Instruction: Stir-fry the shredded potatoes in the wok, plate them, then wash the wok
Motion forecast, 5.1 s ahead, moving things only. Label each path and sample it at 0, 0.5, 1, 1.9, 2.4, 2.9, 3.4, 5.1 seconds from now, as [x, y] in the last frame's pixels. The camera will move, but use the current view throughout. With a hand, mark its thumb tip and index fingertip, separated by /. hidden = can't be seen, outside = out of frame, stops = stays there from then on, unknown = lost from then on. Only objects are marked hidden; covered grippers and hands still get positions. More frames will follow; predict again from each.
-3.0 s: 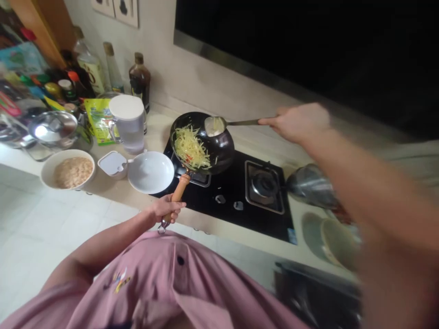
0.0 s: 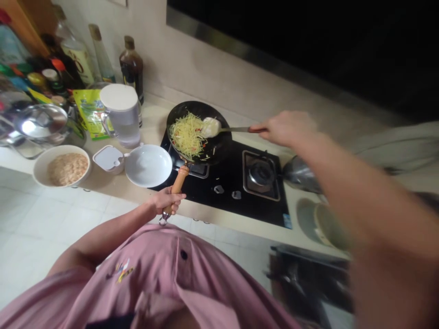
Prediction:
metal spatula with wooden handle: [235, 129] [221, 119] [239, 153] [217, 143] [213, 171] [207, 160] [211, 152] [211, 164]
shredded potatoes: [188, 136] [187, 139] [186, 144] [195, 136] [195, 137] [195, 139] [195, 135] [200, 135]
left hand: [189, 196]/[178, 193] [186, 195]/[176, 192] [186, 195]/[177, 192] [187, 195]/[177, 192] [188, 194]/[178, 192] [188, 193]/[177, 191] [189, 193]/[179, 191] [105, 127]/[93, 120]
right hand: [256, 135]/[253, 130] [251, 122]/[241, 122] [268, 144]/[257, 141] [227, 154]/[221, 158] [229, 194]/[229, 185] [217, 180]/[218, 173] [219, 171]/[217, 168] [225, 186]/[223, 182]

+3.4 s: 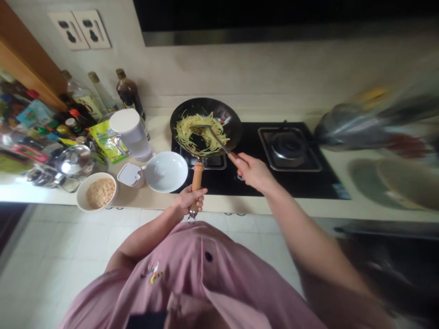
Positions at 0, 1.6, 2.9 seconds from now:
metal spatula with wooden handle: [221, 143] [225, 155] [225, 148]
clear water pitcher with white lid: [131, 134] [131, 134] [128, 118]
left hand: [210, 189]/[201, 190] [120, 151]/[110, 148] [117, 121]/[112, 128]
right hand: [235, 159]/[233, 158] [246, 172]/[243, 170] [236, 166]/[232, 165]

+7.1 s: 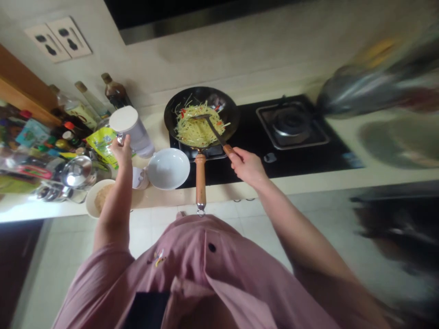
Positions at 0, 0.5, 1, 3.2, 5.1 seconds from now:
metal spatula with wooden handle: [218, 136] [233, 139] [235, 140] [250, 115] [230, 124]
shredded potatoes: [199, 124] [197, 127] [198, 130] [197, 126] [194, 138]
left hand: [127, 136]/[125, 143] [187, 178]/[179, 174] [211, 185]/[204, 184] stops
right hand: [230, 153]/[227, 150] [251, 160]/[254, 152] [258, 157]/[255, 148] [266, 89]/[263, 84] [248, 100]/[245, 99]

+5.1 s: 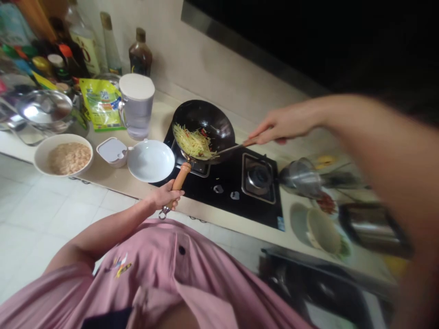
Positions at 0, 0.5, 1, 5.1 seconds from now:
metal spatula with wooden handle: [230, 149] [217, 146] hidden [249, 147]
shredded potatoes: [193, 143] [196, 131] hidden [201, 136]
right hand: [256, 139]/[253, 136] [238, 147]/[231, 146] unknown

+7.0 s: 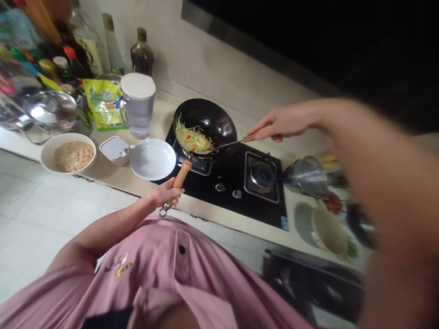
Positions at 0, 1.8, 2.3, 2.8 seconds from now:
metal spatula with wooden handle: [230, 144] [232, 137] [238, 136] hidden
shredded potatoes: [194, 139] [201, 130] [203, 130] [195, 137]

